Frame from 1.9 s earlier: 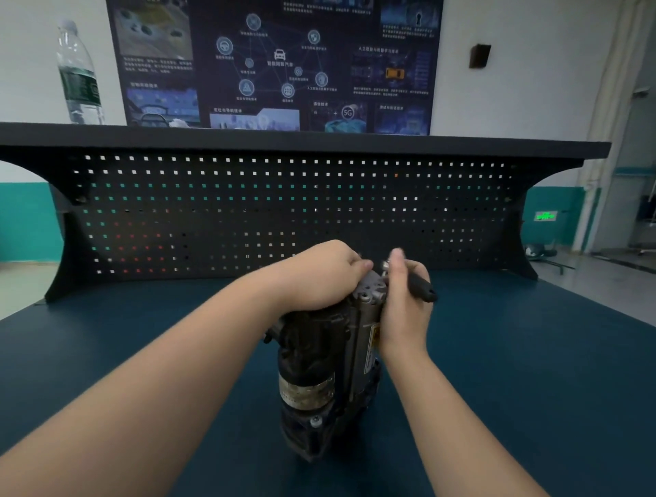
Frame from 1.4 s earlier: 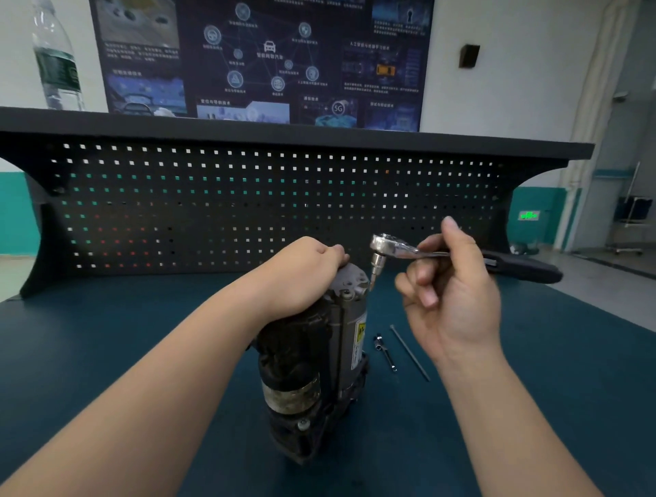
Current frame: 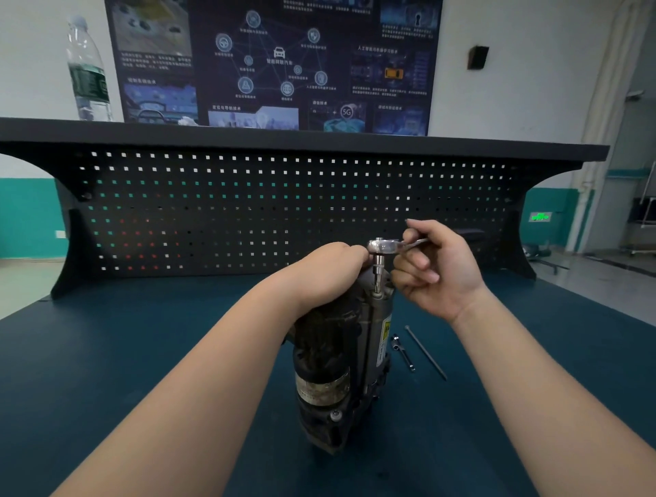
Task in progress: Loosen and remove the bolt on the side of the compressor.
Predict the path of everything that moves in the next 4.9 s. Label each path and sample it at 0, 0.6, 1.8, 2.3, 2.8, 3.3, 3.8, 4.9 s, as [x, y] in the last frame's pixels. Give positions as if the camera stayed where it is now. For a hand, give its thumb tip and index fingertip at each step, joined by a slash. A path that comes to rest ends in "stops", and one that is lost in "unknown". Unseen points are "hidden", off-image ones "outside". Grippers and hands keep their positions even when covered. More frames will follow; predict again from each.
black and grey compressor: [338, 359] [344, 360] [349, 360] [349, 360] [350, 357] [352, 356] [351, 358] [347, 354]
black-handled ratchet wrench: [426, 241] [477, 265] [477, 280] [479, 274] [473, 268] [469, 250] [471, 257] [459, 247]
left hand: [363, 253]/[367, 275] [360, 249]/[372, 239] [406, 264]/[413, 271] [400, 261]/[413, 269] [403, 260]/[412, 269] [402, 257]/[413, 268] [404, 261]/[413, 267] [405, 253]/[405, 273]
right hand: [408, 220]/[412, 239] [442, 231]/[419, 256] [441, 237]/[444, 273] [463, 228]/[442, 258] [445, 227]/[443, 261] [436, 222]/[446, 255] [434, 226]/[443, 256] [432, 225]/[445, 242]

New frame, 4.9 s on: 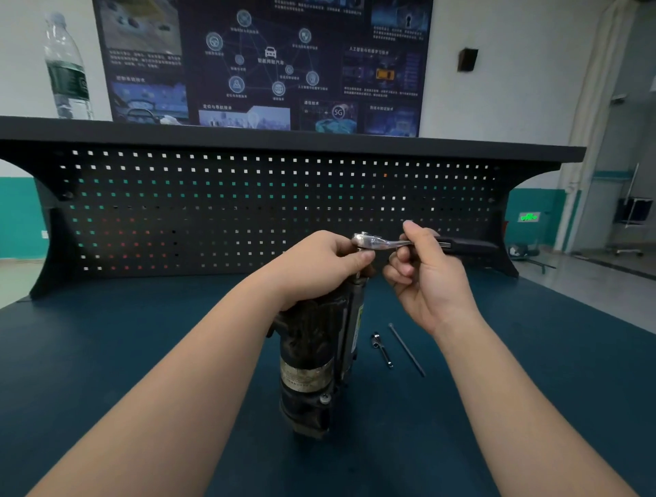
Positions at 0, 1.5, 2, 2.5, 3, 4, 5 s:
black-handled ratchet wrench: [426, 245] [422, 267] [434, 257] [437, 246] [378, 258] [430, 250] [413, 245]
left hand: [374, 251]/[375, 271] [370, 255]/[380, 263] [372, 260]/[382, 263] [370, 260]/[382, 263] [358, 265]/[369, 277] [374, 259]/[377, 268] [372, 257]/[372, 264]
right hand: [401, 223]/[412, 240] [393, 231]/[404, 263] [401, 225]/[412, 259] [401, 223]/[410, 251] [352, 247]/[363, 246] [411, 227]/[404, 242] [400, 239]/[400, 246]

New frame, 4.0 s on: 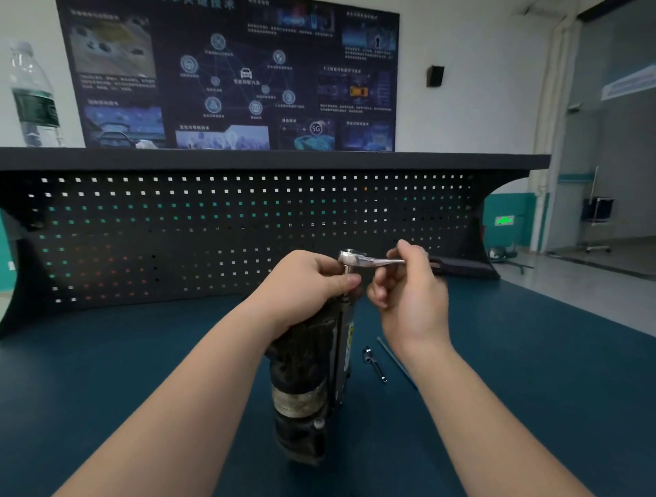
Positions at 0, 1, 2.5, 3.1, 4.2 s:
black-handled ratchet wrench: [415, 263] [398, 260] [392, 257] [392, 256] [410, 260]
right hand: [396, 242]/[390, 258] [386, 254]/[386, 261] [380, 247]/[380, 259] [375, 245]/[386, 258] [394, 246]/[393, 258]

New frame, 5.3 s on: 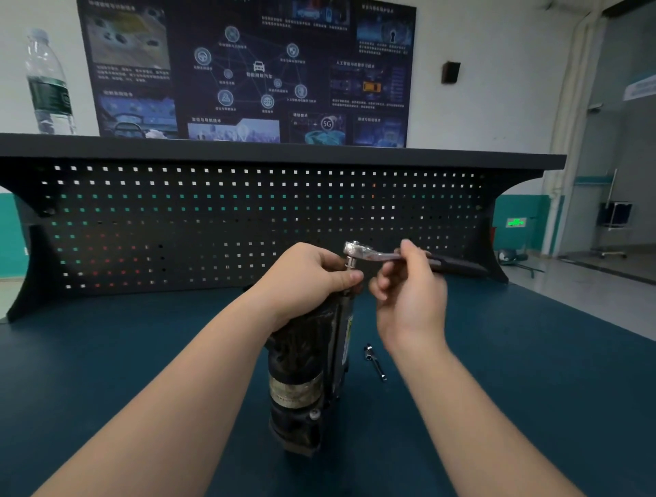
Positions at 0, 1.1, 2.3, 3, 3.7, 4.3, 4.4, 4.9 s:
black-handled ratchet wrench: [414, 259] [390, 286] [411, 250] [378, 279] [369, 280] [383, 254] [396, 250] [399, 279]
left hand: [361, 274]/[362, 282] [369, 267]/[371, 272] [364, 271]/[363, 279] [358, 276]/[356, 286] [349, 267]/[351, 271] [356, 276]/[365, 276] [355, 266]/[359, 273] [366, 261]/[369, 267]
right hand: [397, 243]/[397, 256] [364, 262]/[370, 277] [394, 235]/[391, 247] [351, 259]/[357, 255] [351, 253]/[350, 273] [379, 243]/[374, 252] [383, 241]/[377, 251] [380, 249]/[373, 269]

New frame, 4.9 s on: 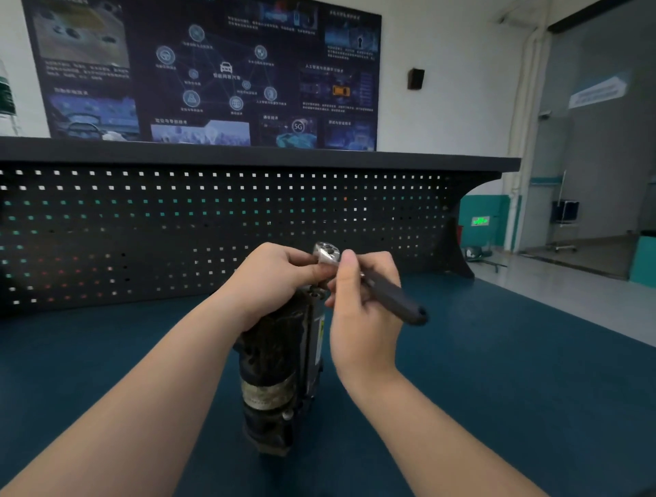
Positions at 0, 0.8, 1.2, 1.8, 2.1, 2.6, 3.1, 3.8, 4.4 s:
black-handled ratchet wrench: [369, 280] [371, 249] [382, 256] [368, 248] [350, 275] [351, 269] [361, 248] [369, 252] [346, 261]
left hand: [337, 263]/[341, 269] [328, 269]/[336, 276] [329, 263]/[337, 271] [323, 267]/[330, 270] [327, 267]/[333, 269] [330, 266]/[336, 272] [326, 262]/[332, 271] [328, 265]/[334, 271] [321, 264]/[332, 269]
right hand: [350, 251]/[344, 271] [355, 246]/[352, 251] [351, 232]/[346, 254] [348, 237]/[347, 246] [321, 248]/[339, 270] [326, 244]/[334, 270] [330, 229]/[334, 249] [355, 241]/[352, 247] [324, 246]/[322, 257]

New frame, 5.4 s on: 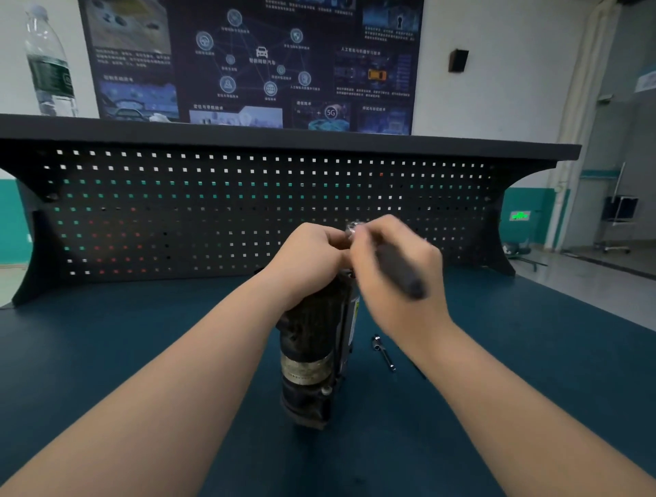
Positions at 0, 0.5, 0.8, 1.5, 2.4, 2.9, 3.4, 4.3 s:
black-handled ratchet wrench: [384, 255] [381, 257] [413, 228] [375, 262] [412, 239] [421, 246] [414, 253] [424, 230]
left hand: [361, 252]/[373, 260] [363, 251]/[365, 269] [367, 245]/[372, 254] [367, 244]/[371, 266] [365, 245]/[374, 254] [368, 248]/[375, 251] [369, 251]/[374, 250] [340, 256]/[364, 260]
right hand: [363, 228]/[355, 248] [364, 229]/[385, 249] [389, 218]/[409, 226] [362, 228]/[379, 257] [380, 216]/[391, 238] [388, 218]/[394, 240] [387, 221]/[391, 251] [379, 215]/[385, 233]

